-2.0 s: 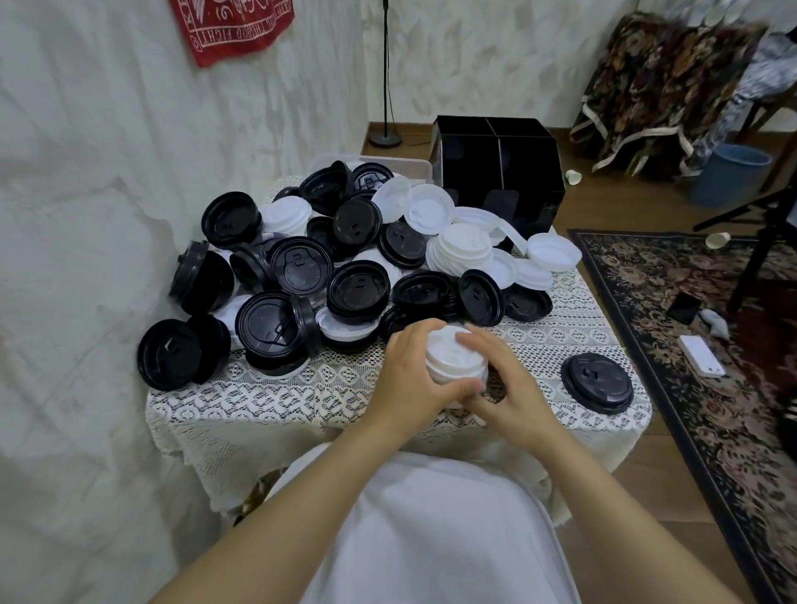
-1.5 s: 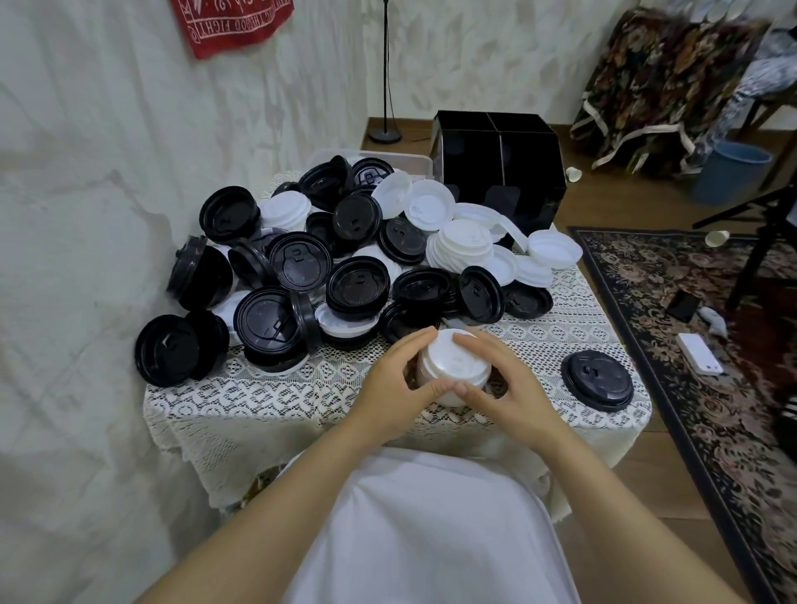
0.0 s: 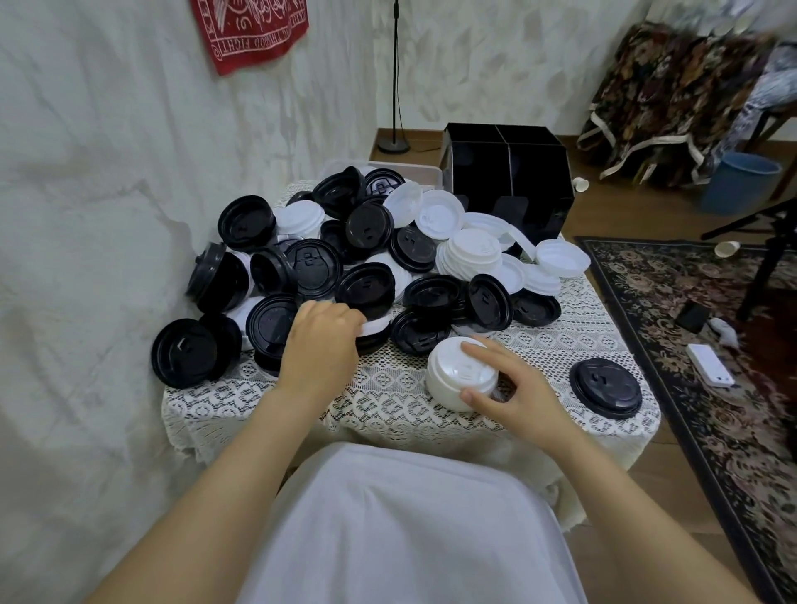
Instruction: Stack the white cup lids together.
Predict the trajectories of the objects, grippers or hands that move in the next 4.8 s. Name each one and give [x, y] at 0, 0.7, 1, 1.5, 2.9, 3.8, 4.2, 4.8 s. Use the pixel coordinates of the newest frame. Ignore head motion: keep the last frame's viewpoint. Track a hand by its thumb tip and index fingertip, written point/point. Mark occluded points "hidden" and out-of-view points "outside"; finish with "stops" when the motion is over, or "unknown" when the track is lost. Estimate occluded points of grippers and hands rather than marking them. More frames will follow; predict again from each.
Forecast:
stack of white cup lids: [460, 374] [459, 379] [463, 380] [465, 372] [504, 368] [512, 370] [511, 371] [519, 373]
white cup lid: [364, 323] [428, 330] [456, 348] [466, 358] hidden hidden hidden hidden
white cup lid: hidden hidden hidden hidden [467, 329] [478, 329] [453, 331] [502, 328]
left hand: [339, 338]/[351, 337] [402, 340]/[410, 331] [435, 372]/[437, 362] [432, 372]/[433, 355] [437, 351]/[449, 330] [457, 322]/[465, 325] [427, 328]/[437, 325] [484, 356]/[498, 342]
right hand: [459, 397]/[460, 347] [456, 395]/[459, 343] [462, 396]/[480, 321] [467, 390]/[469, 336] [490, 405]/[509, 336] [501, 405]/[517, 338] [501, 405]/[517, 338] [482, 382]/[531, 299]

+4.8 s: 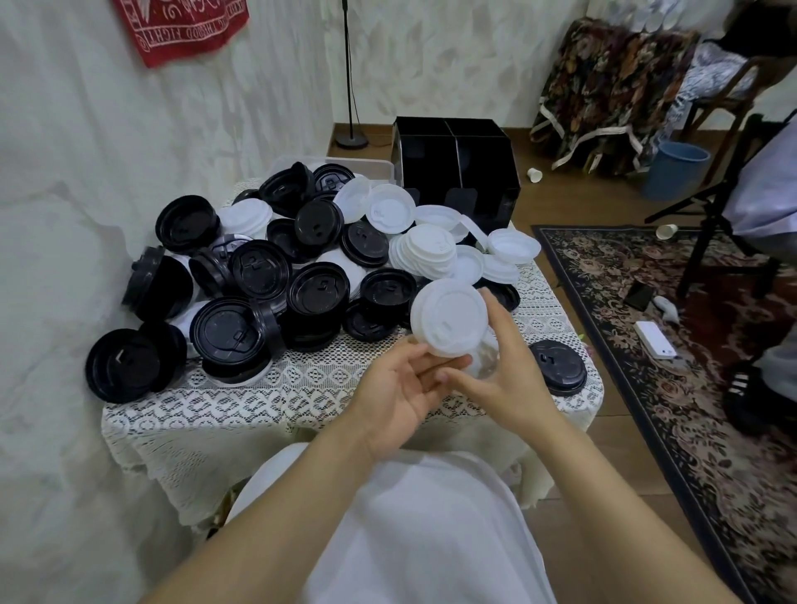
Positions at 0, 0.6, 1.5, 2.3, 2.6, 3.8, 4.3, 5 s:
stack of white cup lids: [471, 359] [471, 359] [466, 360] [453, 357] [408, 354] [399, 350] stops
white cup lid: [450, 318] [498, 320] [468, 346] hidden hidden hidden hidden hidden
white cup lid: [431, 243] [431, 243] [431, 243] [431, 243] [431, 243] [431, 243] [432, 265] [432, 279]
left hand: [434, 346]/[448, 332] [425, 363]/[427, 343] [459, 359]/[447, 323] [435, 391]/[445, 325] [394, 391]/[391, 324] [403, 369]/[380, 318] stops
right hand: [433, 372]/[475, 288] [475, 350]/[509, 294] [458, 378]/[470, 316] [444, 399]/[457, 318] [404, 394]/[410, 315] [446, 287]/[424, 277] [429, 285]/[437, 241] [425, 304]/[440, 251]

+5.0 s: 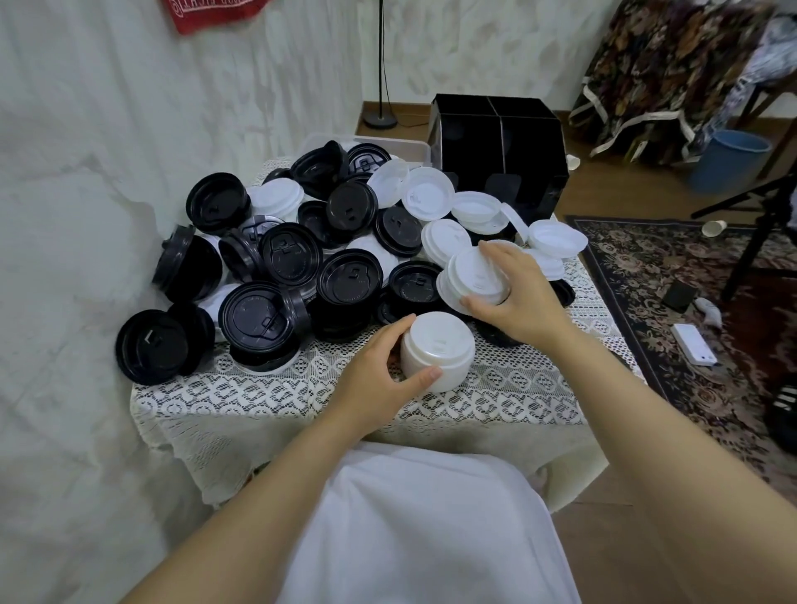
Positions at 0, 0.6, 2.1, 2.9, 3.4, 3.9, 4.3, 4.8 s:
white cup lid: [478, 275] [441, 336] [441, 337] hidden hidden hidden hidden hidden
white cup lid: [458, 291] [458, 291] [454, 292] [447, 331] [440, 333] [442, 335] hidden hidden
right hand: [462, 299]/[481, 243] [430, 367]/[433, 312] [449, 311]/[455, 270] [454, 366]/[429, 317] [445, 369]/[426, 320] [446, 347]/[434, 304] [461, 256]/[472, 222] [452, 270]/[441, 219]

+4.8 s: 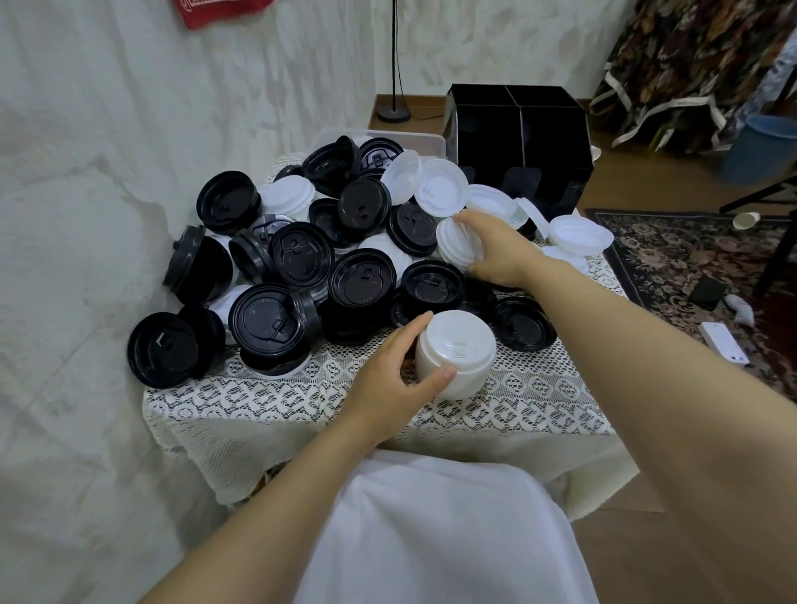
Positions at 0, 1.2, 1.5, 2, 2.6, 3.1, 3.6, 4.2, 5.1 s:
white cup lid: [460, 242] [458, 249] [460, 244] [476, 267] [459, 336] [458, 342] [460, 343] hidden hidden
left hand: [453, 368]/[433, 311] [453, 367]/[433, 311] [451, 368]/[433, 311] [452, 366]/[432, 310] [462, 370]/[437, 313] [464, 377]/[431, 309] [459, 361]/[440, 306] [427, 344]/[426, 309] [482, 270]/[459, 231]
right hand: [467, 269]/[456, 216] [458, 278]/[454, 220] [455, 270]/[459, 213] [454, 285]/[473, 232] [436, 353]/[444, 302] [438, 358]/[445, 311] [453, 362]/[459, 307] [450, 373]/[468, 309] [452, 371]/[469, 305]

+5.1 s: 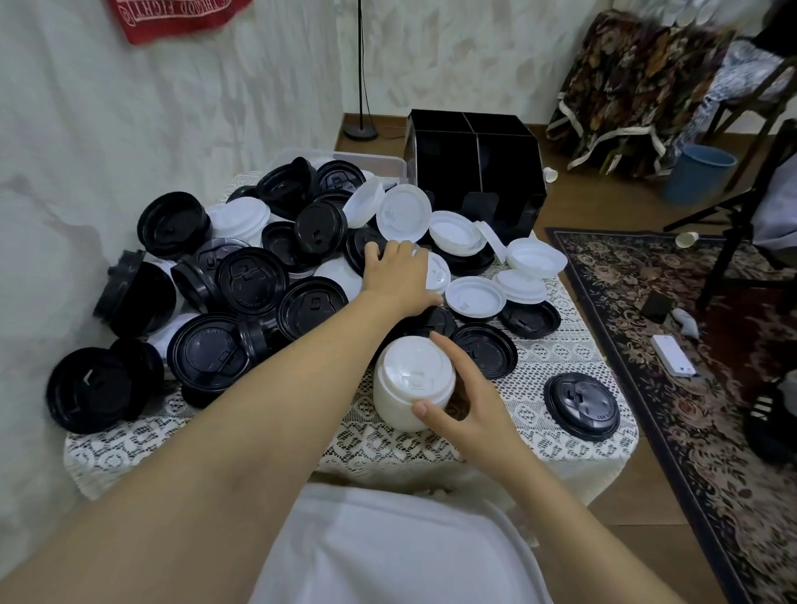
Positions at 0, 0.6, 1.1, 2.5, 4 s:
white cup lid: [430, 271] [440, 268] [419, 341] [416, 370] hidden
left hand: [444, 293]/[421, 254] [439, 294]/[435, 231] [402, 377]/[426, 296] [424, 401]/[420, 331] [353, 282]/[357, 248]

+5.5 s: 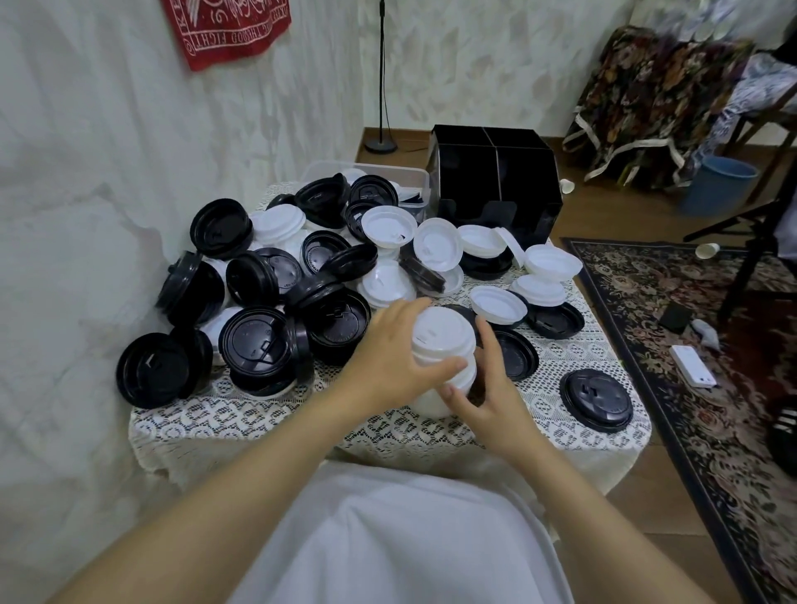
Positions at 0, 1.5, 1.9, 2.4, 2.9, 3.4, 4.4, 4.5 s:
white cup lid: [443, 336] [439, 356] hidden hidden hidden hidden hidden hidden
white cup lid: [386, 281] [386, 281] [386, 281] [390, 283] [389, 276] [433, 311] [444, 355] [442, 355]
left hand: [462, 357]/[429, 291] [437, 380]/[421, 333] [400, 304]/[404, 276] [368, 307]/[394, 256] [378, 306]/[389, 243] [453, 344]/[427, 269] [464, 387]/[430, 316] [462, 388]/[430, 316]
right hand: [437, 383]/[476, 311] [443, 379]/[452, 333] [446, 382]/[455, 332] [445, 381]/[454, 331] [444, 382]/[453, 331] [444, 379]/[449, 334] [461, 367]/[471, 314] [459, 366]/[459, 316]

